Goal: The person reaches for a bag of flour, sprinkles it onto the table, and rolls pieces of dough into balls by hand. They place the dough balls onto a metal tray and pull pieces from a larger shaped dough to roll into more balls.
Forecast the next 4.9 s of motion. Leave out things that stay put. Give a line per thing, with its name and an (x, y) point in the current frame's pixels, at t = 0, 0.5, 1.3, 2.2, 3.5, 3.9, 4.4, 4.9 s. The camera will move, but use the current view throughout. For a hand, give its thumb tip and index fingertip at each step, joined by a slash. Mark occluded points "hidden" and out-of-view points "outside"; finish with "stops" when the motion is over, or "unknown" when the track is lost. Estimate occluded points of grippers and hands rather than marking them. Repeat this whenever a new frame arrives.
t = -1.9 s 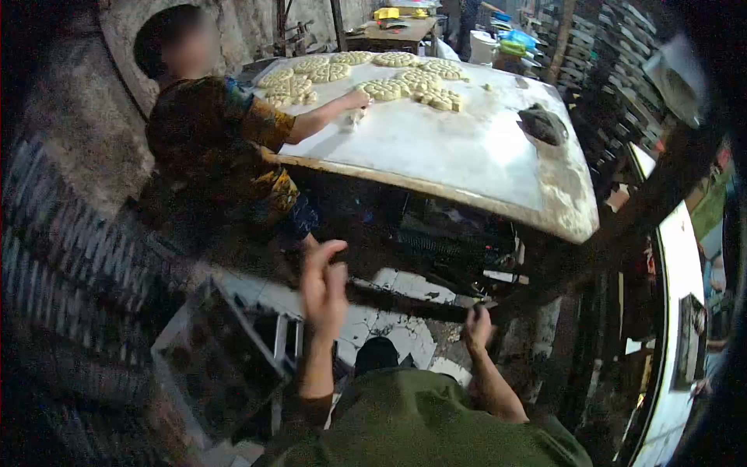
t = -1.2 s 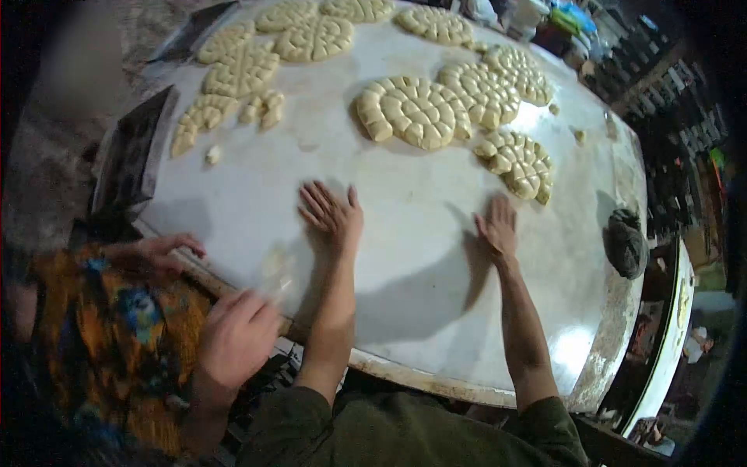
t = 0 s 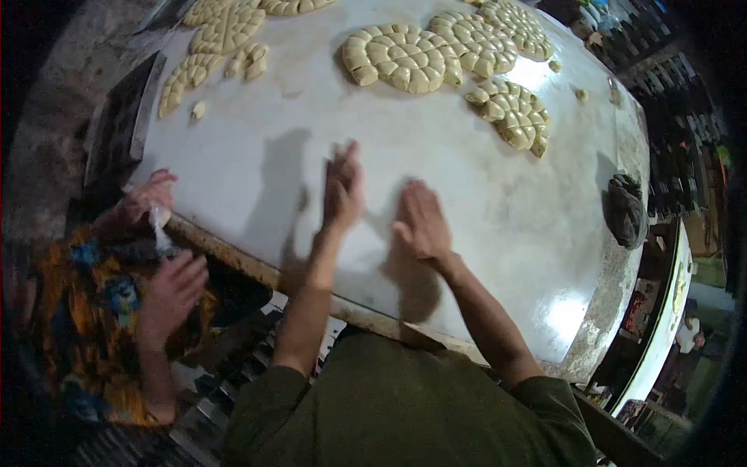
small plastic bag of flour: (160, 224) (160, 224) (160, 224) (439, 331) outside outside hidden hidden
left hand: (360, 164)/(356, 140) (343, 270)/(347, 235) (424, 366)/(438, 362) (466, 275)/(473, 255) unknown
right hand: (397, 219)/(411, 184) (400, 222)/(410, 188) (443, 293)/(428, 265) (445, 353)/(461, 348) outside/(513, 465) outside unknown

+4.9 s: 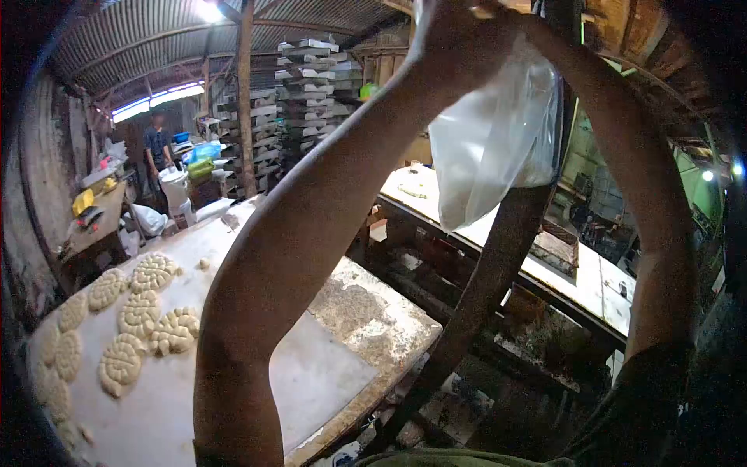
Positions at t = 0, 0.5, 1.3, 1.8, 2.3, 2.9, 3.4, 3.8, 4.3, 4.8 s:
large translucent plastic bag: (493, 134) (482, 116) (482, 116) (482, 116) (482, 116) (482, 116) (482, 116) (482, 116) (482, 116) (475, 120)
left hand: (504, 7)/(496, 9) (292, 316)/(281, 298) (166, 435)/(162, 427) (187, 465)/(167, 458) outside outside outside outside (60, 402)/(90, 437) (504, 17)/(488, 3)
right hand: (502, 9)/(513, 10) (529, 154)/(549, 119) (193, 450)/(180, 418) (188, 464)/(175, 449) (200, 457)/(181, 430) (206, 454)/(186, 434) outside outside (446, 460)/(451, 464) (456, 419)/(458, 425)

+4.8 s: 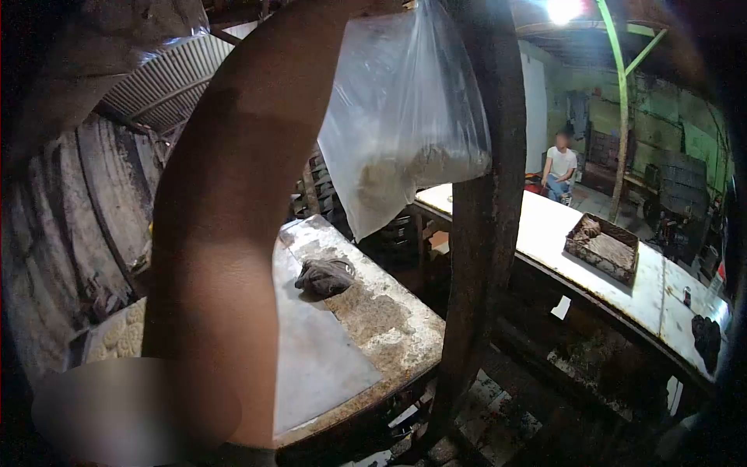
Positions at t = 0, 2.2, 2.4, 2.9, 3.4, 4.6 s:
large translucent plastic bag: (403, 123) hidden hidden (420, 150) hidden hidden
metal baking tray: hidden hidden outside (356, 345) (344, 332) (347, 327)
right hand: (471, 441)/(474, 448) outside (312, 465)/outside (420, 428)/(415, 428) (322, 377)/(327, 365) (239, 401)/(248, 400)

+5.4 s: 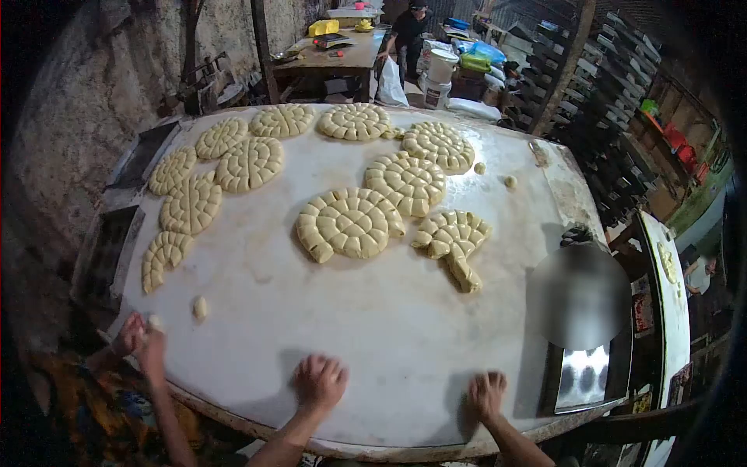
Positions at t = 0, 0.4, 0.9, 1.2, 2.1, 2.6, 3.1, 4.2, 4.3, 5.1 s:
dough ball: (320, 376) (328, 370) (348, 369) (359, 378) (563, 397) stops
dough ball: (487, 389) (486, 391) (473, 389) (532, 426) (571, 398) stops
dough ball: hidden hidden hidden hidden hidden hidden (465, 408) (331, 391) (326, 393) (355, 402)
dough ball: hidden hidden hidden hidden hidden (440, 286) (484, 411) (454, 419) (454, 407) (416, 418)
left hand: (345, 366)/(337, 362) (350, 360)/(343, 361) (369, 365)/(364, 362) (379, 385)/(377, 376) (469, 379)/(468, 367) (332, 369)/(312, 356) (457, 414)/(467, 412) (344, 381)/(344, 379) (336, 391)/(332, 388) (378, 399)/(370, 397)
right hand: (470, 382)/(474, 375) (472, 382)/(474, 379) (466, 385)/(469, 381) (531, 429)/(528, 421) (510, 399)/(513, 389) (428, 287)/(438, 280) (466, 401)/(482, 401) (457, 397)/(459, 399) (444, 399)/(451, 394) (403, 412)/(404, 406)

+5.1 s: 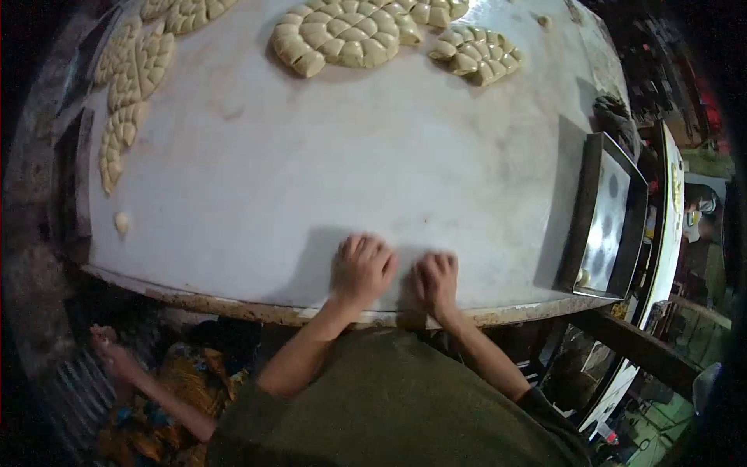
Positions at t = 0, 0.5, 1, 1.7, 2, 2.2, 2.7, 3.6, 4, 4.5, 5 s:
dough ball: (365, 259) (352, 263) (339, 220) (369, 250) (449, 306) (470, 330) (357, 273) (405, 232) (387, 261) (604, 268) (580, 252)
dough ball: (434, 274) (451, 295) (479, 243) (473, 263) (475, 303) (497, 329) (504, 265) (474, 251) (463, 302) (584, 252) (588, 256)
left hand: (394, 253)/(383, 251) (375, 264)/(365, 267) (358, 207)/(347, 206) (383, 238)/(368, 220) (463, 300)/(463, 280) (483, 330)/(477, 315) (373, 264)/(357, 261) (420, 228)/(409, 227) (402, 264)/(398, 253) (603, 272)/(610, 260) (561, 228)/(561, 204)
right hand: (419, 266)/(420, 259) (449, 287)/(445, 279) (458, 238)/(460, 235) (457, 259)/(463, 250) (462, 312)/(462, 293) (493, 334)/(489, 320) (484, 258)/(496, 258) (460, 242)/(470, 237) (460, 302)/(463, 286) (585, 256)/(593, 245) (578, 280)/(579, 278)

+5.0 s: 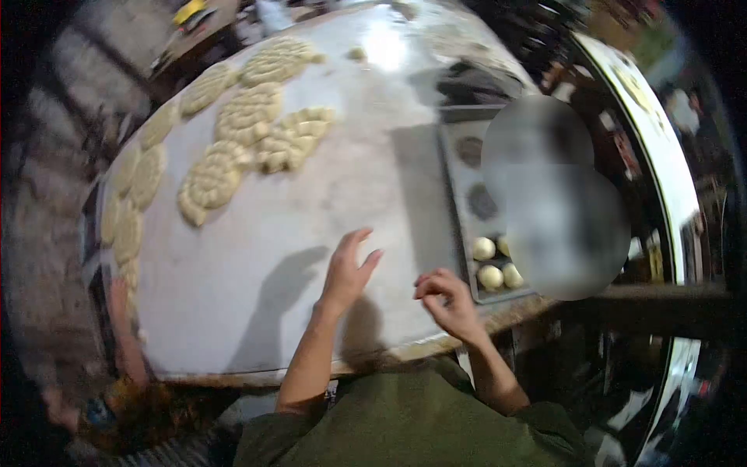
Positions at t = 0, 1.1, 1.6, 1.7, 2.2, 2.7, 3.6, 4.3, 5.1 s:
dough ball: hidden hidden (341, 342) (355, 381) (252, 315) (257, 328) (231, 326) (265, 324) (489, 220)
dough ball: hidden (422, 114) (354, 281) (374, 246) (296, 317) (291, 327) (346, 328) (389, 342) (525, 222)
left hand: (378, 251)/(370, 227) (235, 305)/(222, 297) (341, 333)/(338, 317) (346, 357)/(341, 341) (257, 310)/(260, 311) (270, 320)/(265, 319) (241, 319)/(236, 320) (273, 328)/(273, 321) (483, 211)/(493, 186)
right hand: (424, 295)/(421, 293) (414, 101)/(430, 110) (341, 275)/(355, 279) (370, 239)/(380, 249) (277, 318)/(284, 316) (279, 332)/(277, 323) (332, 325)/(331, 323) (375, 352)/(378, 338) (538, 217)/(542, 210)

